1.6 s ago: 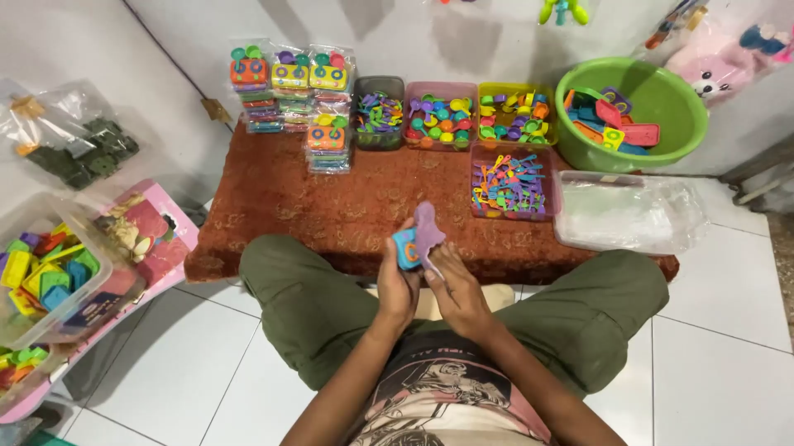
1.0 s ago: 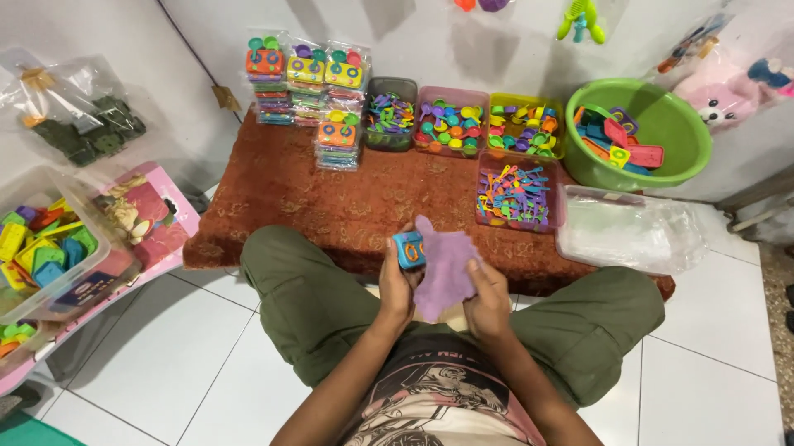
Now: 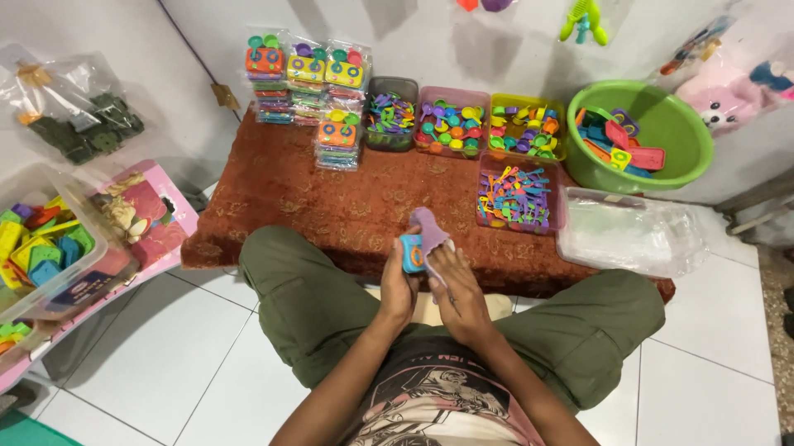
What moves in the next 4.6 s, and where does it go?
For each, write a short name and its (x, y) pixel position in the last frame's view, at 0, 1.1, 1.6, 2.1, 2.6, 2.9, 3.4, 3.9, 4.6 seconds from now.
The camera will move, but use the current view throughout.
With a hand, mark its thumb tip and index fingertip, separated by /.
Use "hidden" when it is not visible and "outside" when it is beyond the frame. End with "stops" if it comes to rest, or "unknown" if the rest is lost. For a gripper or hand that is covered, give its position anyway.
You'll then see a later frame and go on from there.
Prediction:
blue toy stove with orange burners: (412, 253) hidden (416, 268) (418, 279) (421, 276) (437, 268) (419, 256) (428, 264) (431, 265)
purple and white cloth: (431, 234) (420, 238) (425, 247) (429, 247) (432, 242) (438, 244) (455, 244) (445, 252) (434, 243)
left hand: (393, 240)/(416, 226) (403, 245)/(415, 228) (408, 259)/(423, 234) (411, 253)/(424, 267) (418, 255)/(428, 236) (443, 275)/(436, 243) (433, 275)/(407, 236) (444, 280)/(426, 237) (436, 280)/(436, 244)
right hand: (430, 279)/(423, 254) (419, 282)/(413, 253) (430, 273)/(427, 249) (425, 277)/(417, 249) (433, 273)/(428, 248) (447, 256)/(431, 267) (455, 263)/(445, 254) (449, 270)/(443, 247) (442, 264)/(428, 278)

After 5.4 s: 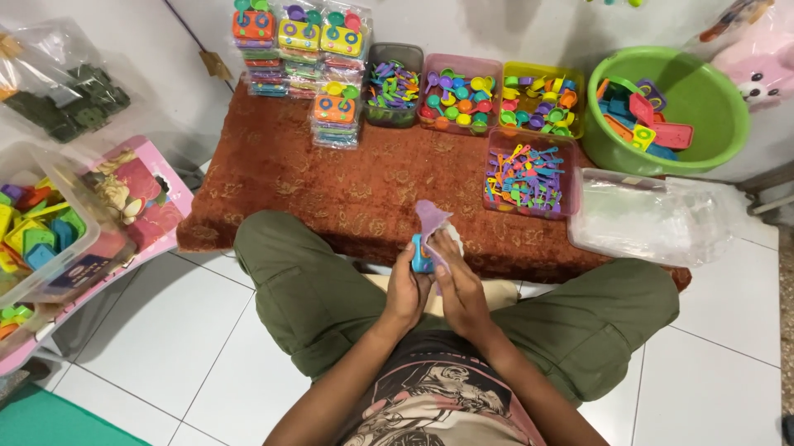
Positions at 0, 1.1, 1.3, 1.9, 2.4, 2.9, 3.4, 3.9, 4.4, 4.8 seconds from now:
blue toy stove with orange burners: (421, 254) (425, 260) (417, 253) (426, 264) (434, 264) (439, 264) (424, 257) (426, 271) stops
purple and white cloth: (435, 227) (429, 238) (432, 231) (427, 245) (441, 245) (448, 242) (437, 254) (429, 241) stops
left hand: (411, 242)/(432, 244) (408, 247)/(426, 248) (401, 243)/(420, 238) (419, 247)/(436, 242) (452, 283)/(430, 229) (451, 296)/(435, 234) (431, 260)/(425, 227) (425, 248)/(432, 235) (417, 251)/(431, 246) (419, 250)/(434, 250)
right hand: (439, 266)/(424, 243) (446, 255)/(430, 244) (438, 268)/(423, 250) (434, 264)/(425, 236) (450, 261)/(437, 244) (462, 254)/(446, 263) (442, 274)/(431, 249) (437, 265)/(429, 235) (436, 262)/(423, 239) (442, 254)/(426, 245)

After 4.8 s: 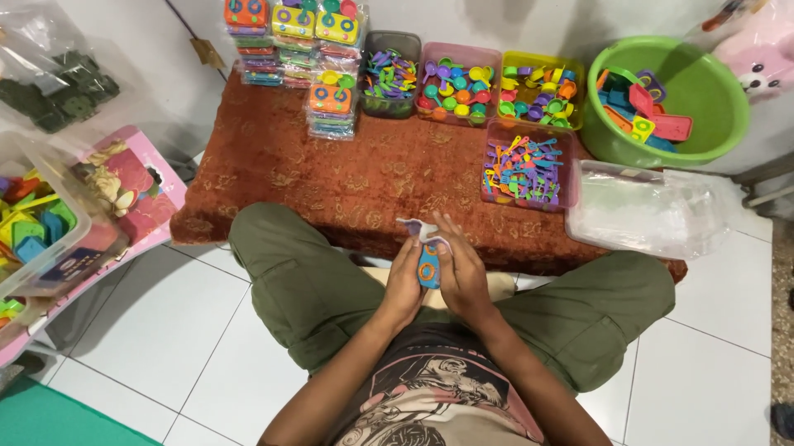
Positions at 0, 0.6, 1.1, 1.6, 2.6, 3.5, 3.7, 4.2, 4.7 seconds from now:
blue toy stove with orange burners: (429, 264) (417, 247) (434, 253) (431, 247) (416, 236) (420, 251) (417, 251) (412, 249) (416, 261)
left hand: (417, 240)/(432, 240) (403, 234)/(417, 223) (439, 256)/(428, 224) (427, 253)/(425, 222) (406, 233)/(403, 206) (414, 235)/(423, 218) (404, 239)/(415, 226) (389, 225)/(420, 238) (401, 222)/(420, 235)
right hand: (440, 243)/(424, 234) (431, 262)/(421, 234) (446, 252)/(435, 229) (444, 249)/(434, 229) (431, 257)/(423, 226) (429, 256)/(422, 225) (424, 261)/(414, 231) stops

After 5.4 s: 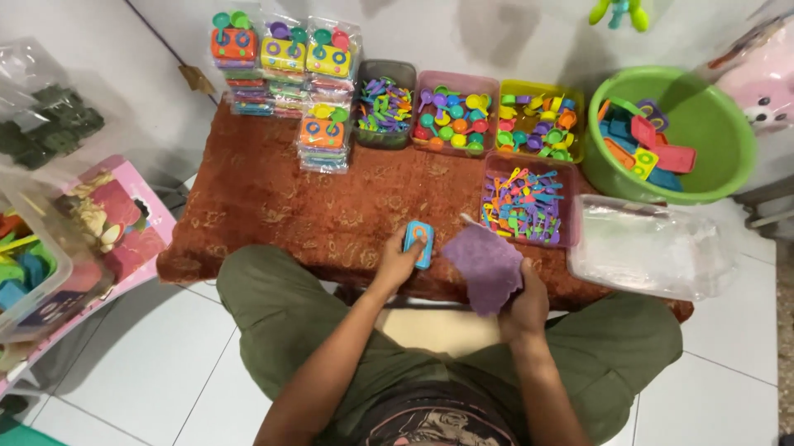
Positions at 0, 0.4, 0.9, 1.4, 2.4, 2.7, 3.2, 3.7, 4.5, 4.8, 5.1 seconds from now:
blue toy stove with orange burners: (419, 244) (414, 219) stops
purple and white cloth: (484, 266) (459, 249) (428, 221) (427, 226) (446, 285) (428, 293) (438, 293) (440, 295) (445, 299) (440, 297) (438, 301)
small green toy pan: hidden hidden hidden (545, 136) (434, 287) hidden hidden hidden hidden hidden hidden
left hand: (431, 240)/(425, 227) (409, 205)/(429, 208) (382, 201)/(425, 199) (394, 214)/(420, 208) (426, 285)/(431, 281) (408, 293)/(433, 281) (432, 303)/(440, 291) (436, 307)/(443, 290) (450, 301)/(445, 284) (436, 288)/(440, 284) (437, 291)/(438, 286)
right hand: (528, 256)/(511, 255) (502, 215)/(489, 225) (541, 149)/(544, 149) (542, 144)/(547, 142) (465, 294)/(458, 284) (441, 320)/(433, 300) (445, 315)/(439, 301) (453, 317)/(447, 301) (461, 297)/(452, 304) (445, 312)/(449, 318) (444, 311)/(442, 324)

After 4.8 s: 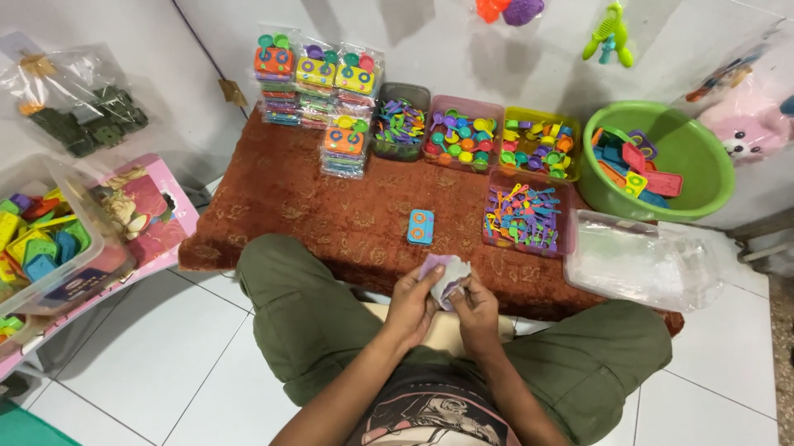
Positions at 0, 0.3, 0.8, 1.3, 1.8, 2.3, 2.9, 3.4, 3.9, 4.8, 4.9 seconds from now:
purple and white cloth: (445, 276) (443, 280) (444, 278) (447, 280) (444, 282) (446, 281) (449, 279) (450, 283) (451, 282) (463, 276) (466, 282)
left hand: (442, 268)/(445, 266) (443, 270)/(443, 268) (441, 271)/(442, 268) (447, 278)/(450, 269) (448, 278)/(448, 269) (445, 281)/(445, 269) (448, 278)/(445, 267) (457, 285)/(449, 266) (460, 286)/(450, 265) (459, 301)/(468, 273) (460, 297)/(469, 274)
right hand: (449, 289)/(453, 295) (448, 288)/(446, 299) (446, 289)/(457, 303) (461, 283)/(453, 293) (447, 287)/(453, 298) (447, 295)/(449, 291) (465, 279)/(448, 288) (468, 278)/(457, 283) (462, 292)/(459, 284) (468, 287)/(464, 294) (468, 283)/(461, 287)

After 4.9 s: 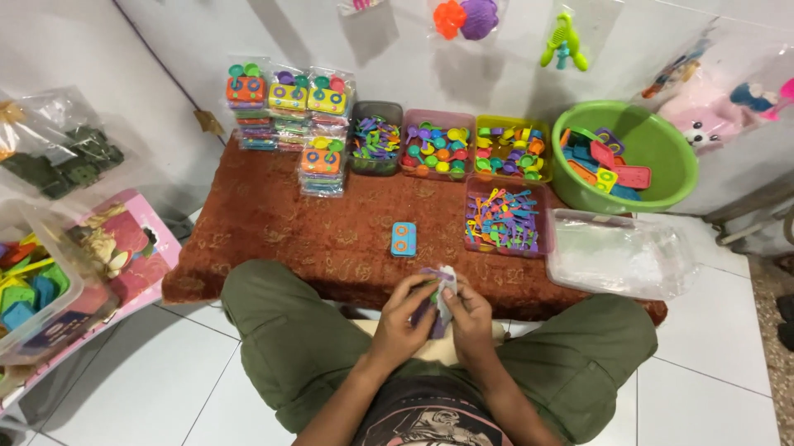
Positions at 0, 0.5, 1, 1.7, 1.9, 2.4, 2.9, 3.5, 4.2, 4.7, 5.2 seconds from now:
purple and white cloth: (442, 291) (434, 300) (426, 296) (431, 340) (428, 339) (422, 298) (419, 301) (440, 281) (423, 288) (415, 295) (429, 297)
small green toy pan: (435, 295) (422, 285) (416, 297) (421, 285) (422, 284) (407, 295) (406, 295) (409, 273) (408, 279) (417, 292) (418, 295)
left hand: (436, 307)/(443, 283) (421, 293)/(427, 280) (414, 283)/(415, 309) (416, 294)/(426, 273) (418, 296)/(427, 273) (405, 278)/(407, 308) (403, 279)/(408, 301) (406, 285)/(398, 260) (407, 288)/(408, 270) (415, 296)/(410, 284) (419, 296)/(413, 281)
right hand: (444, 292)/(439, 297) (415, 319)/(421, 289) (429, 319)/(419, 298) (434, 316)/(420, 297) (433, 316)/(421, 296) (426, 319)/(416, 303) (423, 323)/(417, 300) (443, 291)/(426, 281) (426, 310)/(416, 303) (416, 304)/(410, 318) (429, 298)/(429, 295)

